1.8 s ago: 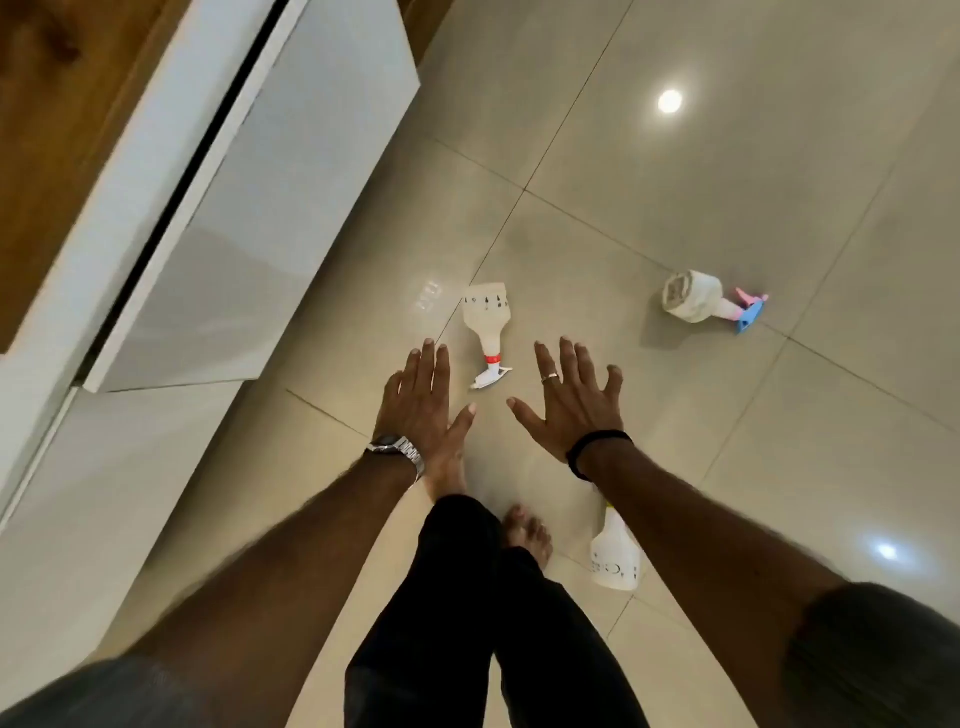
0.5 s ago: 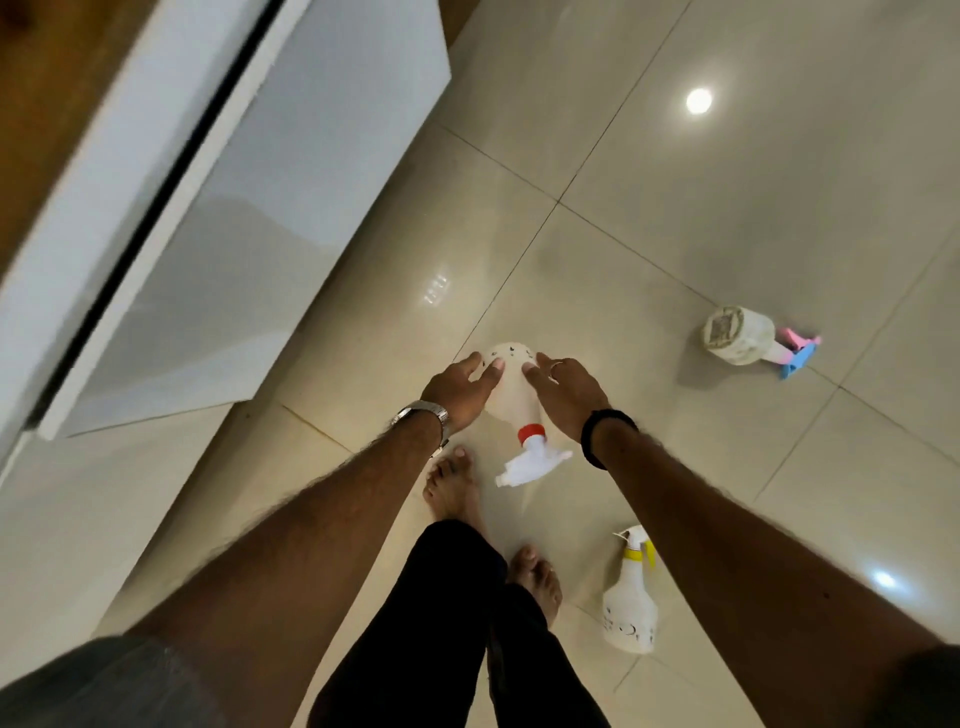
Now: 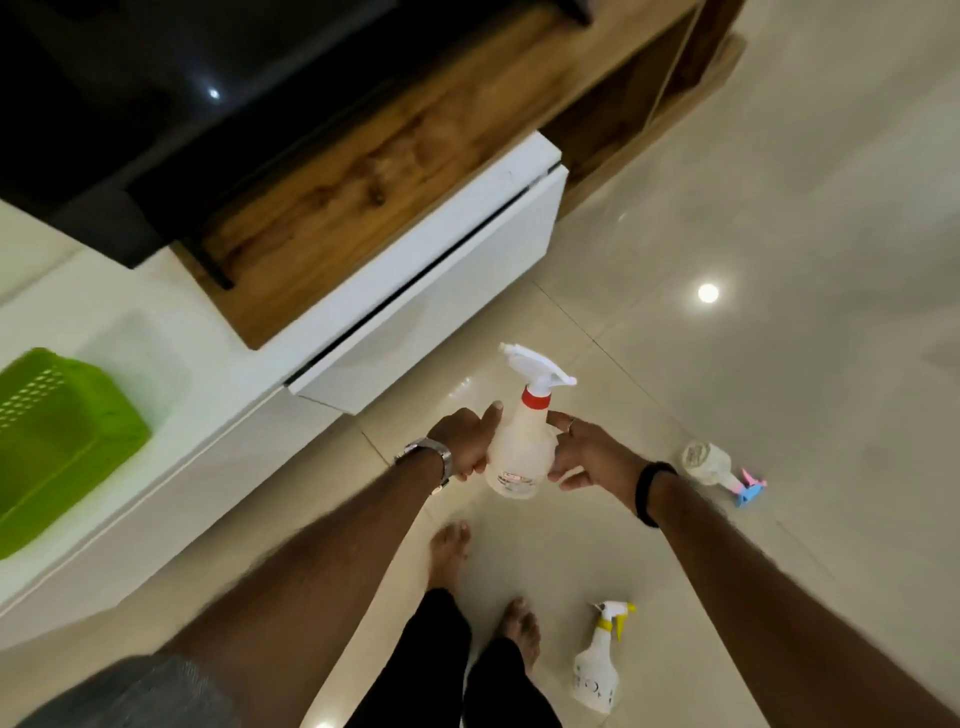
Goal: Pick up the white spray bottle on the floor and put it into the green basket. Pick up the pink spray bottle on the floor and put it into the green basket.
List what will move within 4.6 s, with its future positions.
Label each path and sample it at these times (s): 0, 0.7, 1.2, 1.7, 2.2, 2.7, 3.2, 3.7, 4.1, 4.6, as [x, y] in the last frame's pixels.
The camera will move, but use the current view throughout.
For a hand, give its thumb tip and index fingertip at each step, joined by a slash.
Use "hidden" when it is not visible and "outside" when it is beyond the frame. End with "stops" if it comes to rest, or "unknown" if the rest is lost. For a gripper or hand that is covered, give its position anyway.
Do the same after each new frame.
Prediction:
white spray bottle with red collar: [525, 435] outside outside outside stops
left hand: [499, 401]/[481, 466] outside/[15, 530] outside outside outside [117, 590]/[138, 547] [475, 534]/[458, 482] [753, 499]/[756, 448] [779, 469]/[781, 435] [731, 463]/[730, 444]
right hand: [548, 466]/[528, 427] outside outside outside outside [232, 596]/[233, 523] [580, 593]/[605, 531] [796, 583]/[841, 555] [805, 534]/[836, 524] [732, 480]/[748, 500]

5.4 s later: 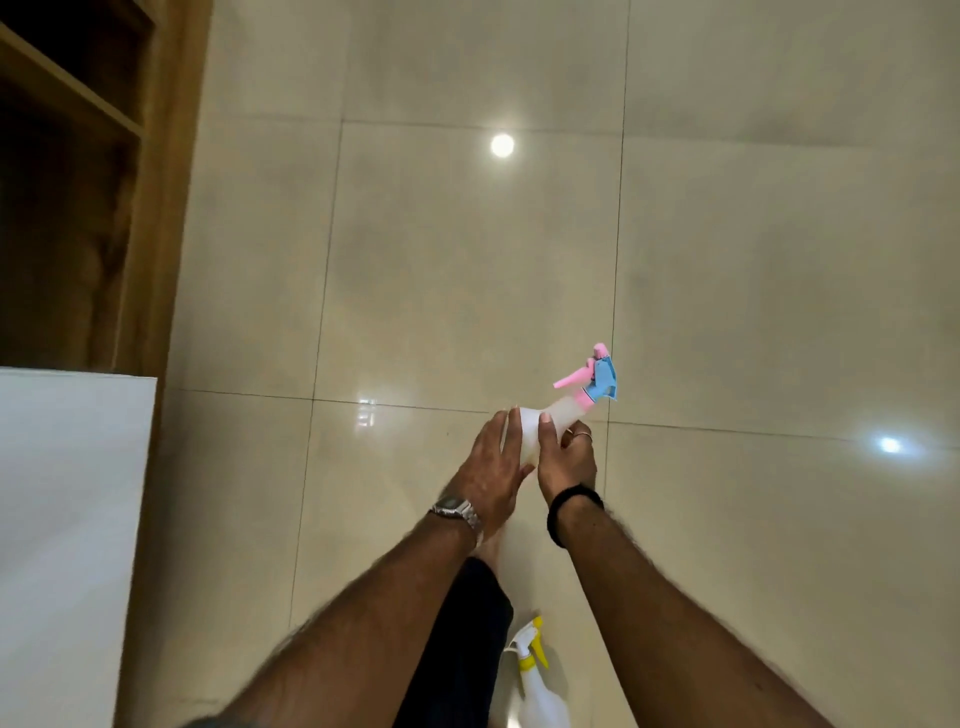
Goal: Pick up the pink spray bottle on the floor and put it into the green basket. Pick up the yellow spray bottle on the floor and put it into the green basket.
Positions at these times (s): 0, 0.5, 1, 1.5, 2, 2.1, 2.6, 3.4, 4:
spray bottle with pink and blue trigger: [549, 422] [401, 587] outside outside outside outside outside stops
left hand: [527, 461]/[510, 411] [386, 666]/[310, 582] outside outside outside outside outside outside outside
right hand: [549, 416]/[552, 426] [391, 607]/[406, 585] outside outside outside outside outside outside outside

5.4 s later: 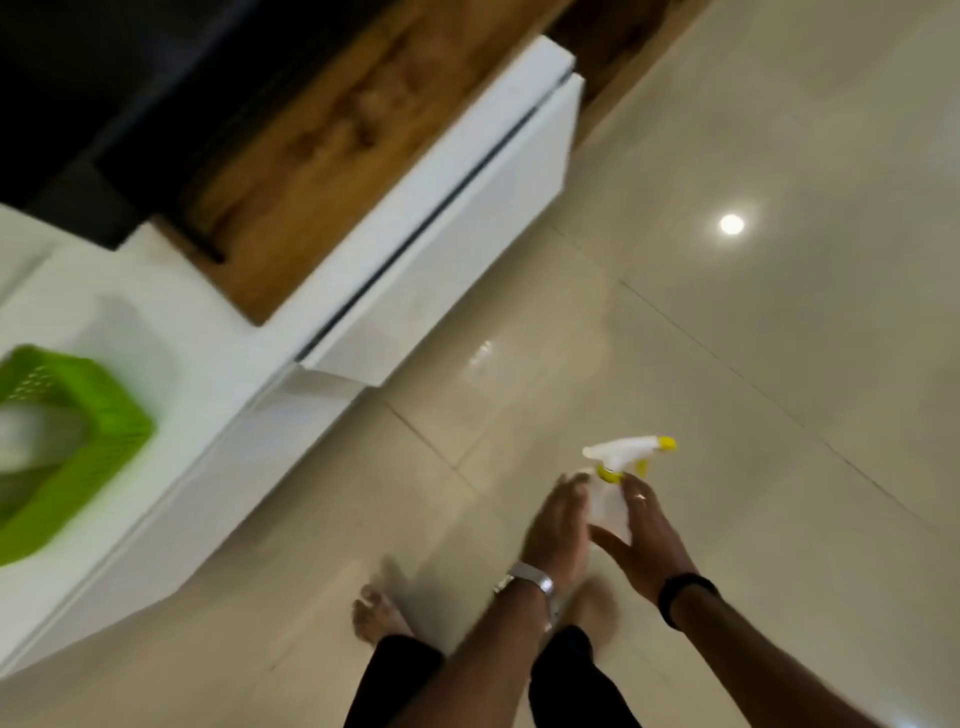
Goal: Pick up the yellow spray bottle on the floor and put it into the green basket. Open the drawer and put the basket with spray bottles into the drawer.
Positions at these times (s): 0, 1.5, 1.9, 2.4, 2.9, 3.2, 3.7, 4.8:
spray bottle with yellow trigger: [609, 495] [85, 409] [100, 408] [105, 409] [99, 401] stops
white drawer: [187, 510] [187, 510] [187, 510] [187, 510] [187, 510] [187, 510] [186, 510] [208, 536]
left hand: [581, 491]/[590, 479] [21, 504]/[15, 470] [49, 508]/[45, 475] [55, 514]/[48, 479] [130, 617]/[87, 576] [123, 668]/[85, 673] [3, 649]/[12, 661] [209, 635]/[165, 612]
right hand: [585, 529]/[619, 477] [49, 433]/[86, 401] [57, 434]/[99, 400] [50, 436]/[99, 402] [178, 539]/[187, 484] [226, 556]/[225, 504] [216, 562]/[190, 506] [232, 604]/[221, 535]

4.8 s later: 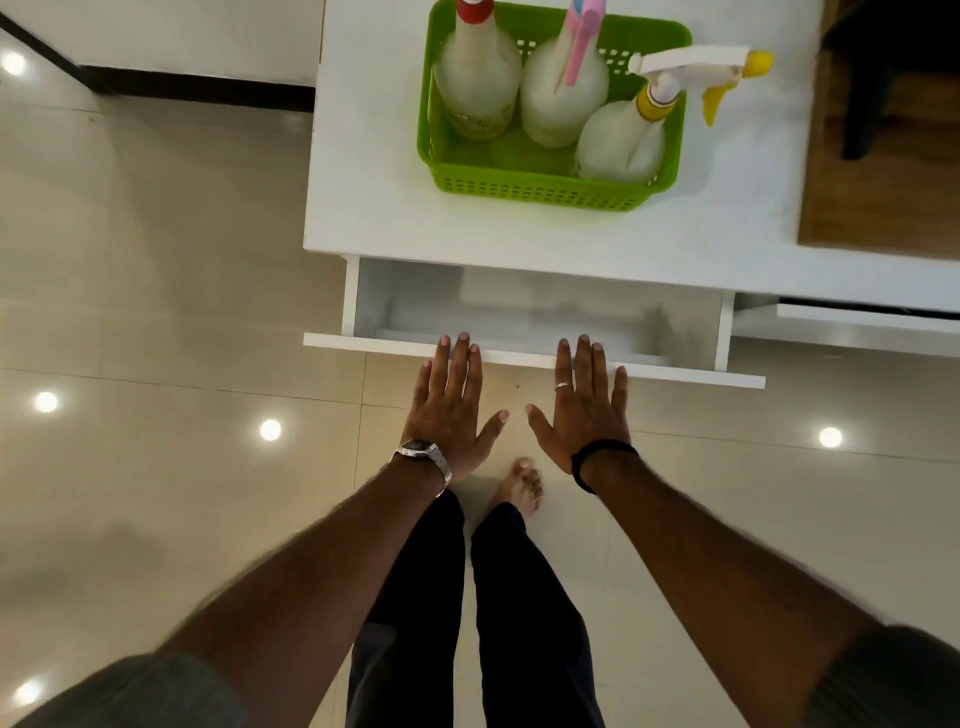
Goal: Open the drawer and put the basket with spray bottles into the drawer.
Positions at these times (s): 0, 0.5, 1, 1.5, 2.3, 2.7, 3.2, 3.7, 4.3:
white spray bottle with red collar: [478, 66] [478, 66] [478, 66] [478, 66] [478, 66] [478, 66] [478, 52] [447, 176] [421, 353]
spray bottle with pink and blue trigger: [566, 80] [566, 80] [566, 80] [566, 80] [566, 80] [566, 80] [568, 69] [536, 182] [498, 367]
spray bottle with yellow trigger: [630, 132] [630, 132] [630, 132] [630, 132] [630, 132] [630, 132] [627, 139] [599, 251] [547, 425]
green plastic basket: [552, 108] [552, 108] [552, 108] [552, 108] [552, 108] [552, 108] [550, 110] [521, 219] [484, 386]
white drawer: [535, 323] [533, 365] [529, 400] stops
left hand: [502, 408]/[470, 348] [497, 493]/[463, 430] [493, 556]/[458, 491] [490, 590]/[454, 523] [512, 257]/[483, 171] [489, 181]/[453, 101] [446, 133]/[415, 68] [404, 269]/[389, 202] [383, 424]/[364, 374]
right hand: [531, 402]/[569, 343] [528, 485]/[560, 427] [520, 550]/[554, 489] [518, 589]/[550, 523] [564, 263]/[614, 187] [606, 193]/[619, 150] [671, 153]/[692, 121] [640, 279]/[632, 264] [564, 432]/[573, 414]

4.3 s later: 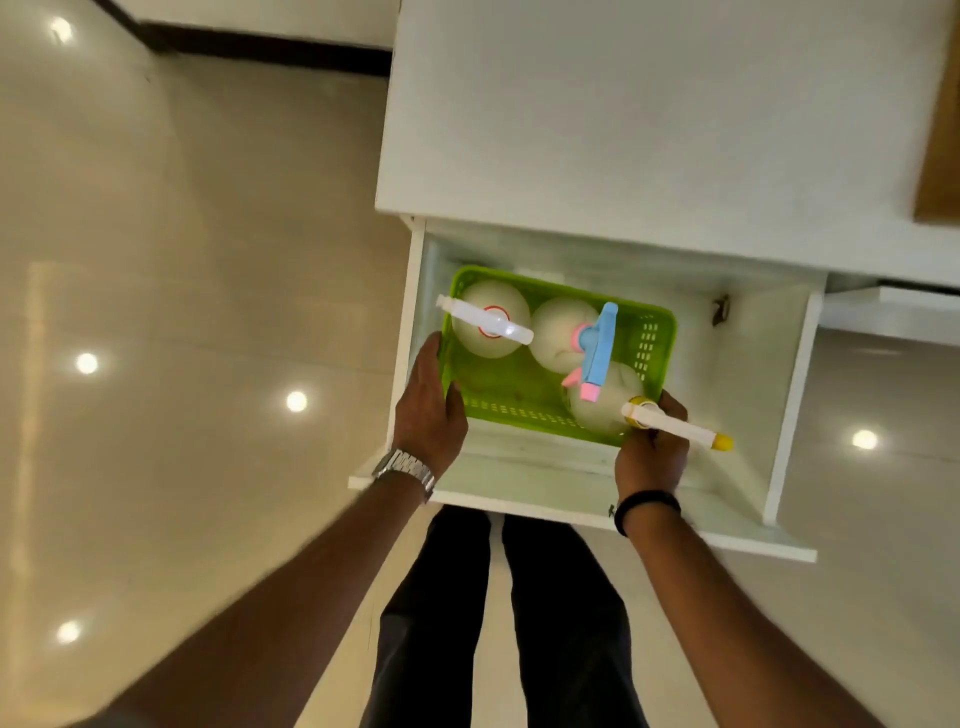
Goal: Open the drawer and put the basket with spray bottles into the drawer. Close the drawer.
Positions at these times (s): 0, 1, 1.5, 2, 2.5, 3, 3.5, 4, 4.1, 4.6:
white spray bottle with red collar: [492, 318] [453, 370] [453, 371] [458, 372] [458, 372] [458, 372] [458, 372] hidden hidden hidden
spray bottle with pink and blue trigger: [573, 338] [510, 375] [511, 378] [513, 380] [513, 380] [513, 380] [513, 380] hidden hidden hidden
spray bottle with yellow trigger: [618, 402] [553, 415] [551, 419] [550, 422] [550, 422] [550, 422] [550, 422] hidden hidden hidden
green plastic basket: [555, 357] [504, 393] [503, 395] [502, 397] [502, 397] [502, 397] [502, 397] hidden hidden hidden
white drawer: [600, 398] [600, 398] [600, 398] [600, 398] [594, 393] [606, 356] [619, 300] [608, 244] hidden hidden
left hand: [449, 390]/[432, 337] [451, 412]/[424, 399] [460, 419]/[429, 410] [470, 442]/[452, 435] [449, 545]/[470, 518] [468, 429]/[524, 374] [491, 353]/[542, 266] [512, 237]/[526, 142] [514, 225]/[524, 136] [559, 204]/[535, 94]
right hand: [638, 410]/[647, 392] [560, 416]/[569, 405] [560, 415]/[571, 409] [609, 457]/[607, 444] [582, 544]/[574, 501] [606, 452]/[610, 373] [609, 376]/[634, 278] [640, 255]/[676, 161] [651, 239]/[675, 155] [615, 203]/[694, 111]

